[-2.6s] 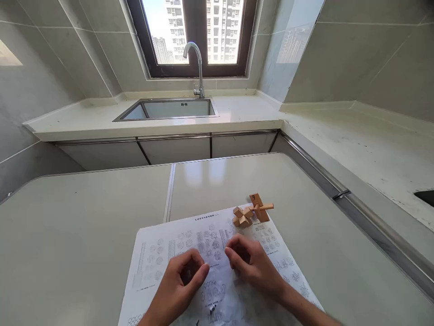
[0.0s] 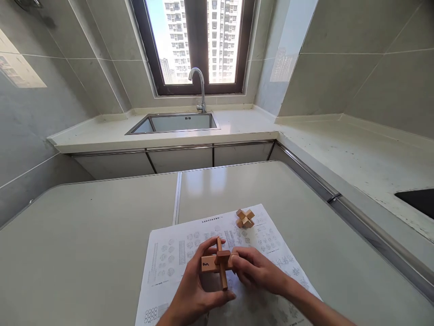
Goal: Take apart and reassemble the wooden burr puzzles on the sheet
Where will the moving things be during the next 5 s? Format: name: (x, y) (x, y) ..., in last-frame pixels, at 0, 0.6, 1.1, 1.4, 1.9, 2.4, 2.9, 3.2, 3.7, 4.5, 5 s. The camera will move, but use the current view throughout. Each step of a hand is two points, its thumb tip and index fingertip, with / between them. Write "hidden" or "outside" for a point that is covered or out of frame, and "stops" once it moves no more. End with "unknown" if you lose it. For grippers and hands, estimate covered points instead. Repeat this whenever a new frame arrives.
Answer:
brown notched flat wooden piece: (223, 257) (229, 254) (229, 252) (228, 252) (227, 250) (224, 251) (227, 262) (220, 265) (230, 273) (172, 247) (172, 242)
brown notched flat wooden piece: (212, 264) (216, 254) (216, 250) (215, 250) (214, 247) (214, 247) (219, 240) (221, 239) (229, 226) (226, 243) (224, 242)
brown slotted flat wooden piece: (222, 268) (226, 263) (224, 261) (224, 260) (224, 258) (223, 258) (227, 244) (226, 243) (237, 232) (233, 245) (232, 245)
left hand: (232, 297)/(219, 239) (233, 294)/(225, 247) (229, 291)/(220, 264) (231, 294)/(223, 259) (230, 286)/(221, 260) (220, 266)/(222, 253) (221, 262)/(221, 264) (219, 259)/(221, 260) (222, 267)/(223, 269) (167, 236)/(170, 238) (168, 239)/(165, 243)
right hand: (232, 255)/(240, 273) (234, 260)/(241, 282) (234, 261)/(237, 287) (235, 261)/(237, 288) (233, 257)/(235, 286) (232, 255)/(234, 281) (234, 247)/(236, 271) (236, 245)/(237, 266) (243, 233)/(237, 245) (241, 240)/(239, 239) (241, 242)/(229, 234)

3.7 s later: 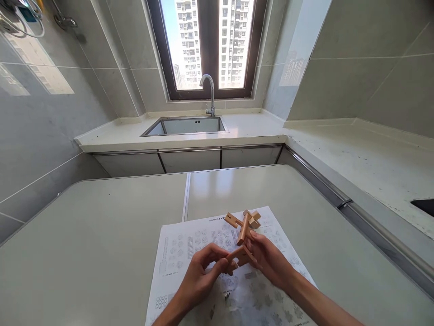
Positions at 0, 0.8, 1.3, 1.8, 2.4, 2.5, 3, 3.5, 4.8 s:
brown notched flat wooden piece: (239, 255) (186, 235) (186, 231) stops
brown notched flat wooden piece: (237, 223) (233, 239) (232, 238) (230, 245) (227, 264) (227, 265) (225, 268) (215, 247) (218, 253)
brown slotted flat wooden piece: (243, 229) (240, 241) (239, 242) (241, 249) (239, 268) (238, 270) (244, 270) (245, 254) (233, 264)
left hand: (229, 259)/(230, 262) (178, 229)/(180, 232) (178, 232)/(175, 237) (192, 243)/(194, 243) (221, 273)/(225, 260) (220, 271)/(224, 263) (220, 267)/(214, 273) (210, 247)/(206, 252) (215, 261)/(215, 251)
right hand: (250, 231)/(243, 241) (247, 237)/(245, 237) (247, 239)/(236, 231) (245, 245)/(234, 237) (237, 266)/(228, 258) (237, 266)/(227, 260) (243, 257)/(233, 262) (247, 246)/(243, 251) (237, 251)/(233, 251)

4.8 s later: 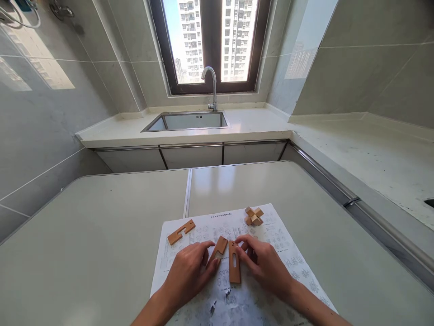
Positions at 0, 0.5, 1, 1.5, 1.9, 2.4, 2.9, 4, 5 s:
brown notched flat wooden piece: (181, 231) (181, 231) (181, 231) (173, 237) (167, 233) (170, 228) stops
brown notched flat wooden piece: (218, 250) (218, 247) (202, 235) (193, 227) (182, 226) (178, 231) stops
brown slotted flat wooden piece: (234, 262) (220, 250) (209, 240) (200, 228) (191, 228) (186, 233) stops
left hand: (215, 258)/(215, 248) (211, 259)/(221, 244) (201, 250)/(218, 235) (196, 242)/(206, 226) (188, 241)/(198, 224) (208, 261)/(223, 259) (215, 279)/(229, 281) (222, 274)/(228, 282) (221, 271)/(229, 277)
right hand: (238, 248)/(234, 248) (235, 268)/(225, 261) (236, 266)/(226, 262) (236, 266)/(227, 262) (236, 266)/(227, 262) (237, 265)/(227, 262) (238, 260)/(229, 261) (252, 221)/(247, 233) (251, 224)/(250, 236)

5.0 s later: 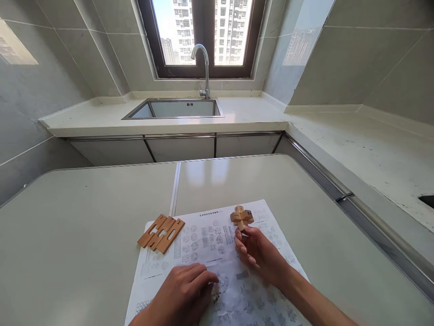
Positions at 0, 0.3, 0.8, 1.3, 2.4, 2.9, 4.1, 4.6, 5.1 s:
pale notched wooden block: (241, 218) (228, 256) (218, 288) (218, 277) (226, 258) (222, 250) (221, 252) (221, 252) (213, 263)
pale notched wooden block: (241, 218) (220, 250) (206, 282) (205, 267) (202, 254) (204, 255) (225, 238) (227, 244) (222, 257)
pale notched wooden block: (241, 218) (222, 259) (210, 294) (207, 285) (200, 268) (203, 269) stops
left hand: (207, 279)/(217, 286) (210, 283)/(207, 244) outside/(218, 267) (212, 313)/(208, 260) (207, 281)/(200, 245) (209, 283)/(202, 245) (215, 276)/(204, 247) (213, 277)/(206, 250) (212, 275)/(211, 244)
right hand: (242, 226)/(241, 239) (231, 268)/(238, 292) (223, 307)/(222, 319) (216, 287)/(213, 286) (220, 267)/(216, 257) (227, 256)/(220, 252) (232, 248)/(230, 248) (233, 251)/(237, 252) (225, 271)/(232, 267)

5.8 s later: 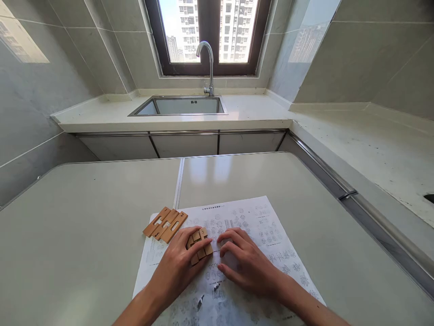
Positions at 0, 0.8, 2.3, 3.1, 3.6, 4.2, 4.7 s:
brown notched flat wooden piece: (157, 222) (157, 222) (157, 222) (157, 222) (154, 204) (155, 209) (157, 208)
pale notched wooden block: (200, 248) (182, 237) (178, 233) stops
pale notched wooden block: (207, 243) (188, 233) (185, 228) stops
pale notched wooden block: (193, 252) (177, 244) (170, 239) stops
left hand: (205, 253)/(213, 241) (190, 238)/(191, 228) (207, 269)/(210, 275) (195, 256)/(202, 256) (151, 218)/(151, 217) stops
right hand: (222, 266)/(222, 261) (223, 260)/(224, 260) (225, 254)/(224, 260) stops

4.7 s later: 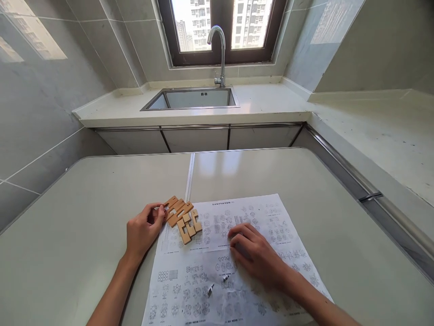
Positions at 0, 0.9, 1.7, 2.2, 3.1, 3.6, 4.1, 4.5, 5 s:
brown notched flat wooden piece: (170, 203) (171, 202) (170, 202) (170, 203) (171, 201) (165, 206) (161, 218) (165, 217) (169, 222)
brown notched flat wooden piece: (175, 208) (175, 208) (175, 208) (174, 208) (176, 206) (169, 211) (173, 227) stops
brown slotted flat wooden piece: (180, 214) (180, 214) (180, 214) (180, 214) (180, 211) (173, 219) (167, 216) (171, 215) (173, 222)
left hand: (163, 208)/(162, 207) (165, 209)/(164, 209) (167, 209)/(165, 207) (179, 212)/(167, 206) (177, 213)/(167, 212) (169, 219)/(163, 215) (170, 215)/(165, 216) (177, 222)/(168, 209) (172, 235)/(168, 226)

